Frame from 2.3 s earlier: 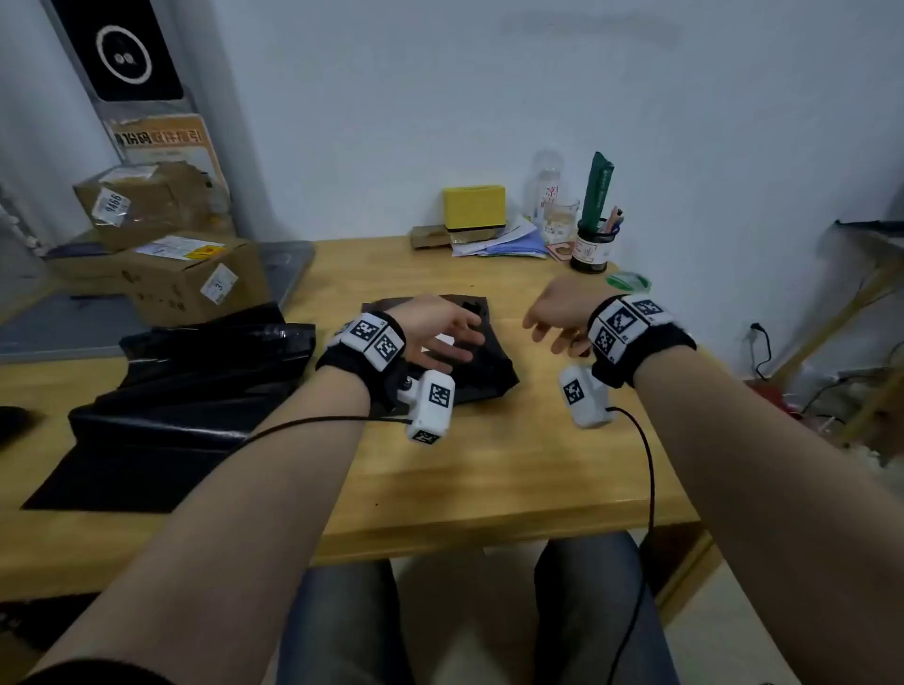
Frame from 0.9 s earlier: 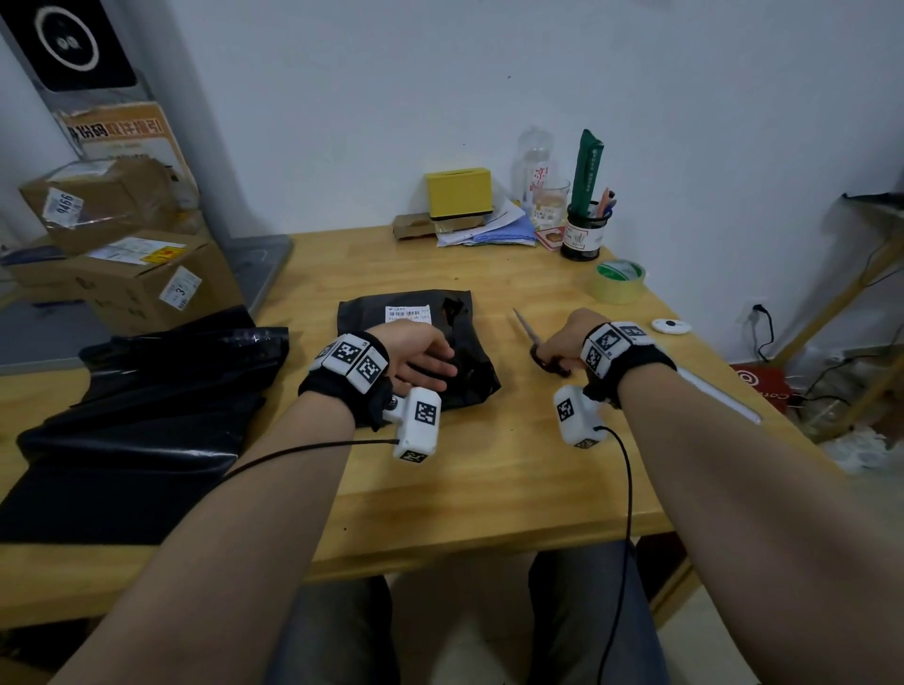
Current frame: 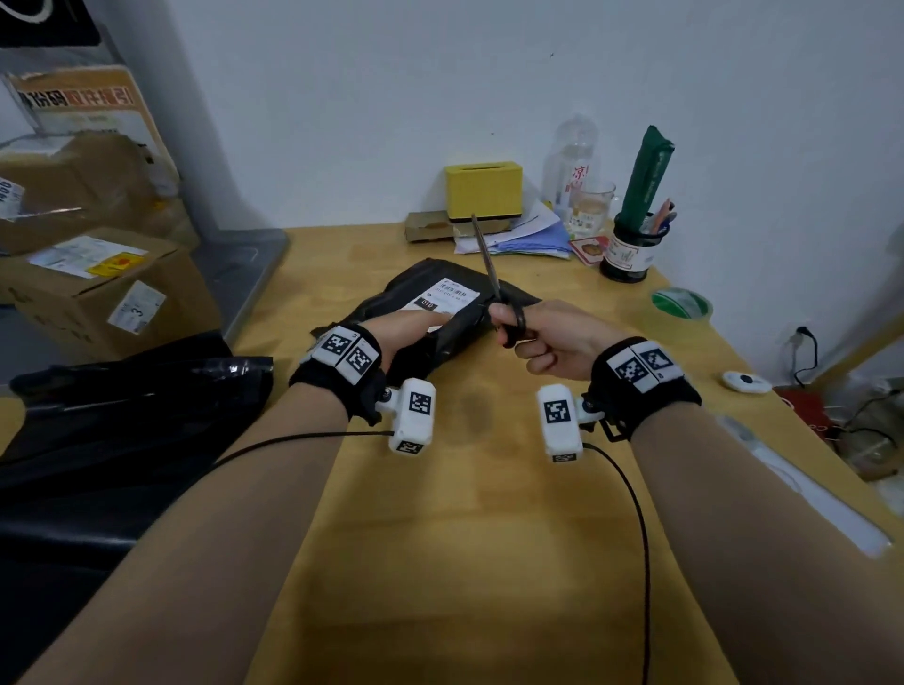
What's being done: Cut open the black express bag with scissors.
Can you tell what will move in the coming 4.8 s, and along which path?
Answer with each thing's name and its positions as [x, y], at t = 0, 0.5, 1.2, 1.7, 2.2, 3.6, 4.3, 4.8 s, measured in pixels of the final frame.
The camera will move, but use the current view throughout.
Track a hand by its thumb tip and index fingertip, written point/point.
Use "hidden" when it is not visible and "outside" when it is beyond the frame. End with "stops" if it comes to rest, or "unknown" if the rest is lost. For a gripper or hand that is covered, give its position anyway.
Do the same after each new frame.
black express bag: [435, 308] [441, 284] [430, 324] [416, 320] [415, 319] [418, 323] [418, 327] [415, 331]
black-handled scissors: [499, 290] [471, 301] [481, 387] [456, 382] [443, 371] stops
white shipping label: [444, 298] [455, 281] [452, 302] [443, 301] [442, 300] [441, 304] [440, 309] [439, 313]
left hand: [458, 316]/[446, 332] [394, 318]/[394, 333] [415, 360]/[419, 373] [423, 361]/[426, 366] [425, 362]/[430, 370] [434, 372]/[433, 379] [439, 385]/[439, 387] [444, 394]/[444, 397]
right hand: [488, 312]/[497, 326] [466, 301]/[471, 338] [481, 382]/[500, 435] [451, 369]/[472, 420] [432, 356]/[458, 405] [432, 358]/[462, 402] [427, 367]/[460, 406] [429, 368]/[461, 404]

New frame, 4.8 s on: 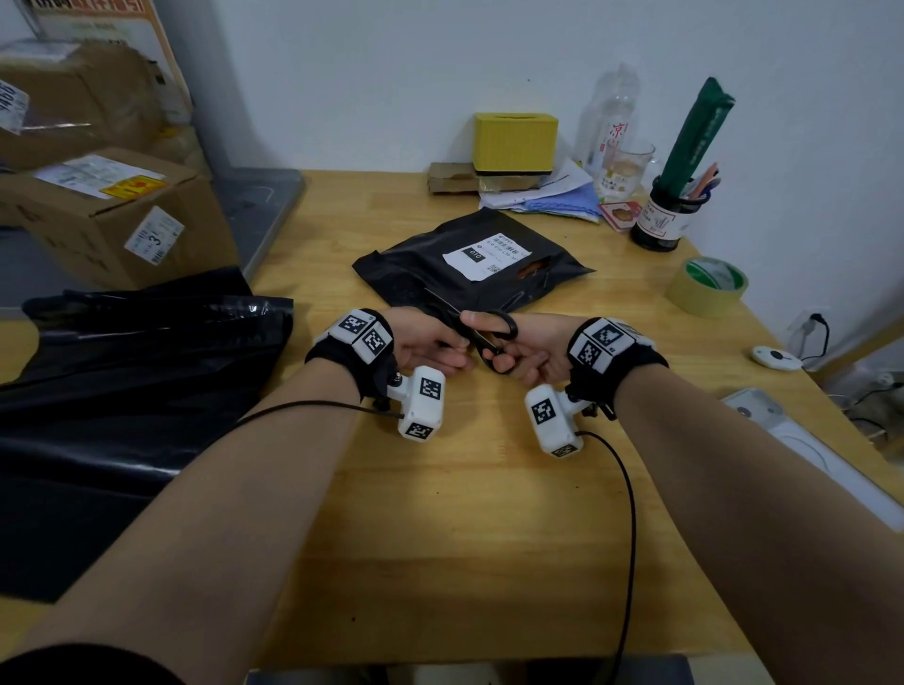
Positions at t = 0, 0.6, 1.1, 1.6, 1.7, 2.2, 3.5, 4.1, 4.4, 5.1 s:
black express bag: [473, 264] [471, 267] [473, 269] [476, 271] [476, 271] [478, 276] [483, 282] [486, 284] [491, 289] [495, 299]
black-handled scissors: [475, 328] [476, 330] [476, 331] [477, 332] [478, 332] [474, 334] [457, 330] [467, 334] [491, 353] [544, 323]
black plastic bag strip: hidden hidden hidden hidden hidden hidden [431, 339] [443, 354] [452, 360] [434, 324]
white shipping label: [486, 256] [487, 260] [488, 263] [490, 265] [489, 265] [491, 270] [494, 277] [494, 278] [500, 281] [505, 284]
left hand: [470, 346]/[468, 350] [474, 355]/[472, 359] [476, 360]/[473, 366] [479, 372]/[476, 377] [480, 374]/[476, 379] [489, 387]/[482, 399] [496, 415]/[486, 427] [509, 404]/[497, 433] [454, 372]/[454, 387] [454, 373]/[470, 333]
right hand: [460, 317]/[489, 357] [458, 318]/[489, 357] [460, 318]/[490, 357] [460, 320]/[490, 358] [458, 321]/[489, 360] [455, 325]/[490, 361] [442, 327]/[477, 359] [453, 324]/[484, 362] [482, 349]/[516, 381] [541, 311]/[553, 366]

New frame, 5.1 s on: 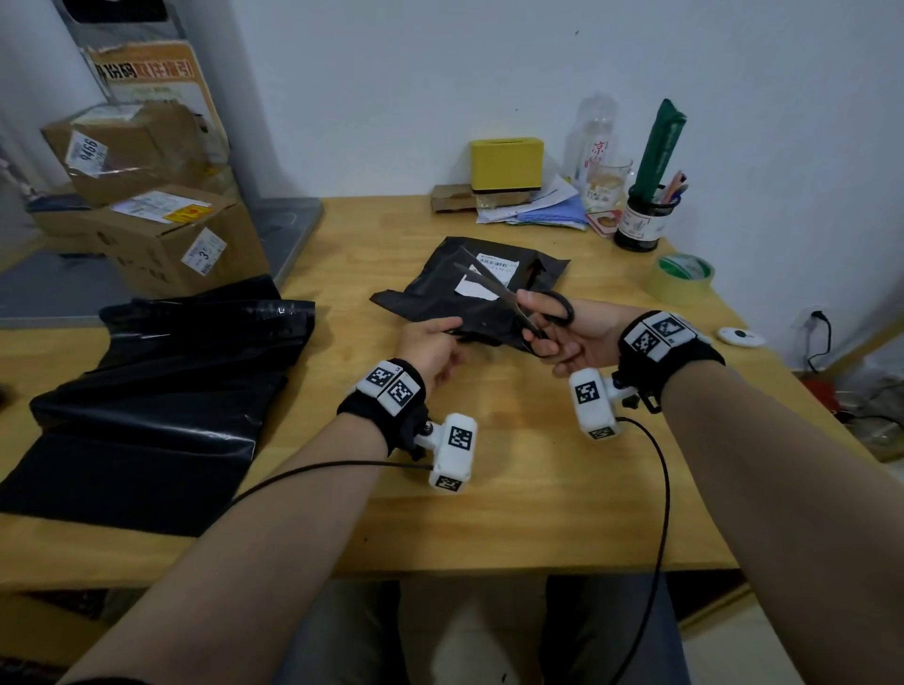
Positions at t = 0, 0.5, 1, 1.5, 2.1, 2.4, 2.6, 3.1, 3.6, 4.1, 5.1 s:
black express bag: [480, 290] [487, 288] [478, 278] [458, 265] [464, 255] [462, 254] [461, 254] [455, 264] [489, 282] stops
black-handled scissors: [517, 304] [511, 301] [457, 327] [421, 303] [418, 292] [412, 290] [410, 292] [407, 307] [428, 318] [615, 286] [599, 303]
black plastic bag strip: [431, 314] [405, 297] [388, 288] [388, 298] [399, 301] [398, 305] [403, 310] [399, 321] [402, 310] [457, 264] [508, 281]
left hand: [449, 354]/[463, 321] [414, 309]/[406, 331] [394, 306]/[392, 314] [391, 328]/[401, 329] [410, 320]/[410, 333] [411, 324]/[411, 335] [414, 328]/[415, 340] [410, 335]/[412, 352] [411, 326]/[417, 340] [475, 282]/[473, 290] [483, 289]/[480, 285]
right hand: [514, 293]/[527, 339] [507, 293]/[524, 337] [457, 331]/[493, 373] [425, 310]/[456, 352] [415, 304]/[446, 336] [405, 307]/[440, 340] [411, 308]/[443, 340] [409, 316]/[439, 346] [425, 311]/[453, 346] [591, 313]/[587, 314] [500, 297]/[505, 314]

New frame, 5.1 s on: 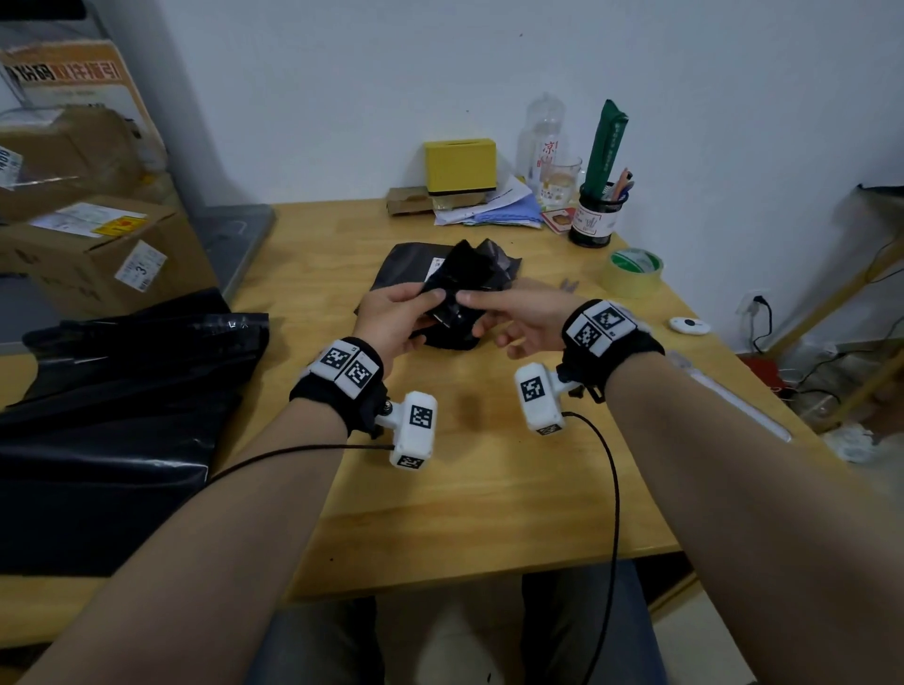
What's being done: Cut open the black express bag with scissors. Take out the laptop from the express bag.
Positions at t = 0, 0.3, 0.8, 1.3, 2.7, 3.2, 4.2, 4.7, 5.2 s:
black express bag: [421, 275] [421, 275] [421, 275] [421, 275] [414, 335] [414, 322] [418, 311] [418, 307] [432, 297]
black plastic bag strip: [463, 282] [505, 260] [594, 279] hidden [592, 313] stops
brown leather notebook: hidden hidden hidden hidden hidden [425, 358] [435, 341] [435, 331] [442, 331]
white shipping label: [434, 268] [434, 268] [434, 268] [434, 268] [424, 316] [427, 298] [429, 287] [430, 285] [437, 277]
left hand: [441, 291]/[438, 287] [443, 296]/[447, 300] [436, 312]/[439, 313] [404, 272]/[408, 272] [394, 347]/[408, 353] [405, 322]/[430, 297] [368, 337]/[372, 336] [376, 327]/[373, 337] [386, 326]/[387, 329]
right hand: [458, 299]/[465, 315] [502, 279]/[507, 286] [578, 297]/[569, 303] [504, 255]/[493, 269] [464, 289]/[451, 303] [437, 319]/[435, 335] [468, 336]/[477, 333] [442, 319]/[441, 329] [467, 318]/[474, 328]

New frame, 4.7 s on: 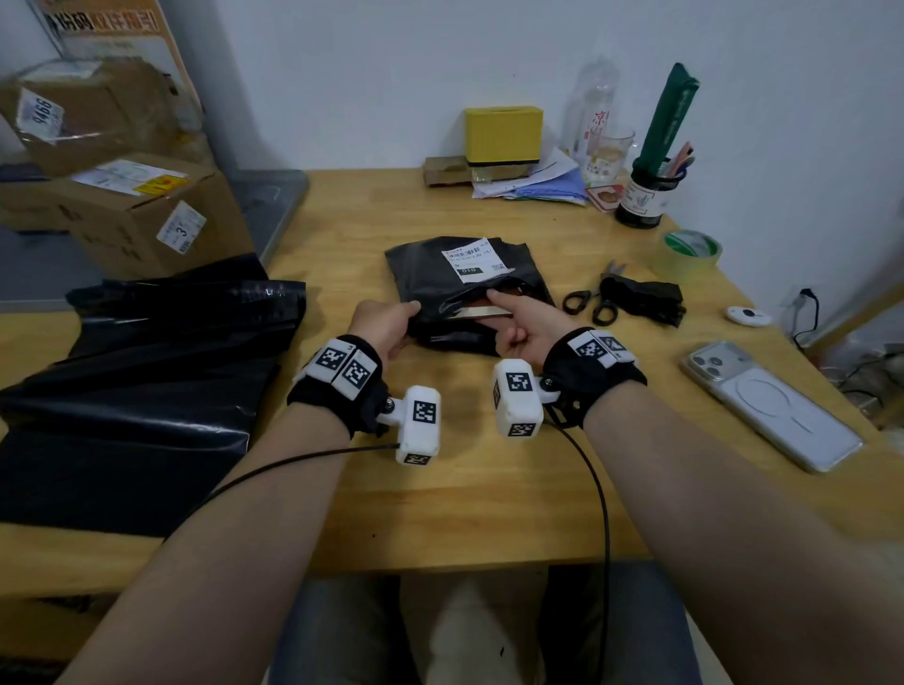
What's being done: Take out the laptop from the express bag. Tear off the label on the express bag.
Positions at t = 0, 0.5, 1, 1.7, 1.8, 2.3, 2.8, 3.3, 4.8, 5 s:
black express bag: [466, 282] [479, 273] [471, 267] [461, 250] [467, 254] [475, 296] [475, 296] [475, 296] [449, 263] [450, 261]
brown leather notebook: [477, 309] [486, 309] [508, 315] [501, 339] [494, 339] [477, 362] [529, 262] [580, 211] [572, 237] [572, 237]
white shipping label: [476, 260] [483, 252] [477, 251] [469, 252] [470, 251] [468, 263] [468, 263] [468, 263] [462, 280] [462, 277]
left hand: [417, 302]/[415, 312] [427, 301]/[428, 305] [425, 291]/[425, 290] [398, 264]/[400, 276] [403, 259]/[400, 272] [447, 258]/[450, 262] [440, 205]/[447, 209] [438, 218]/[443, 222] [435, 289]/[419, 293] [428, 290]/[410, 279]
right hand: [486, 297]/[483, 307] [513, 297]/[520, 308] [551, 305]/[563, 313] [576, 321]/[578, 330] [569, 321]/[572, 331] [542, 327]/[547, 337] [604, 264]/[608, 281] [607, 231]/[600, 238] [481, 284]/[469, 293] [477, 268]/[465, 278]

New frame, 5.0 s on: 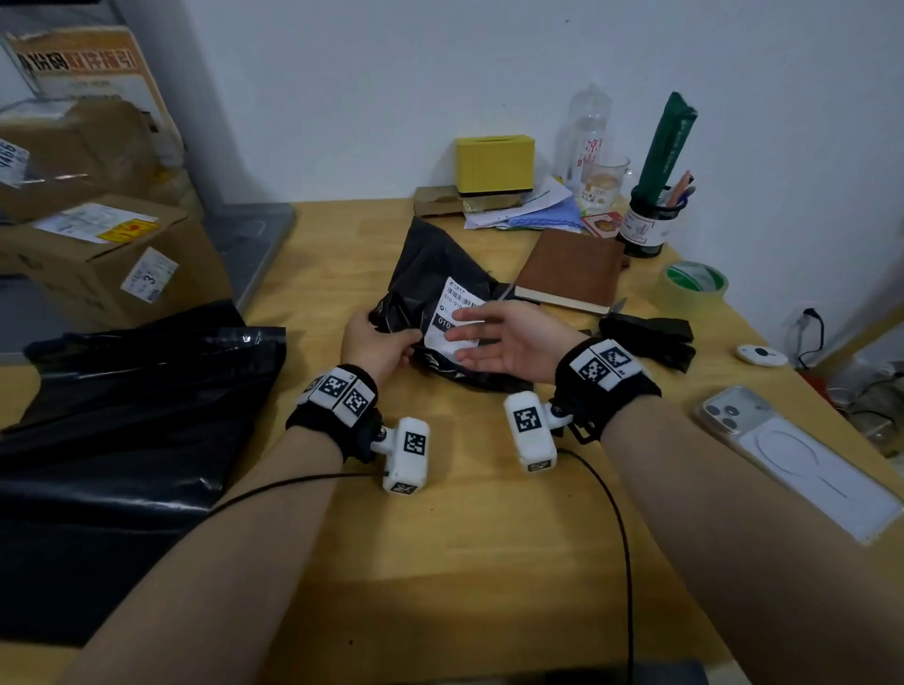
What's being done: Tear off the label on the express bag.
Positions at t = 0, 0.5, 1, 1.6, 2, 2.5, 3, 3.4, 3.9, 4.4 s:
black express bag: [441, 299] [450, 263] [451, 259] [412, 223] [448, 238] [440, 261] stops
white shipping label: [453, 319] [464, 288] [466, 284] [422, 239] [457, 260] [453, 271] stops
left hand: [416, 334]/[397, 322] [419, 308]/[419, 312] [415, 290]/[409, 309] [392, 262]/[394, 267] [419, 282]/[419, 287] [431, 292]/[428, 292] [430, 293]/[428, 301] [425, 291]/[419, 303] [439, 294]/[434, 302] [424, 293]/[424, 303]
right hand: [469, 312]/[456, 322] [458, 303]/[445, 311] [455, 300]/[443, 306] [441, 281]/[431, 269] [453, 281]/[446, 276] [445, 304]/[440, 296] [447, 295]/[447, 297] stops

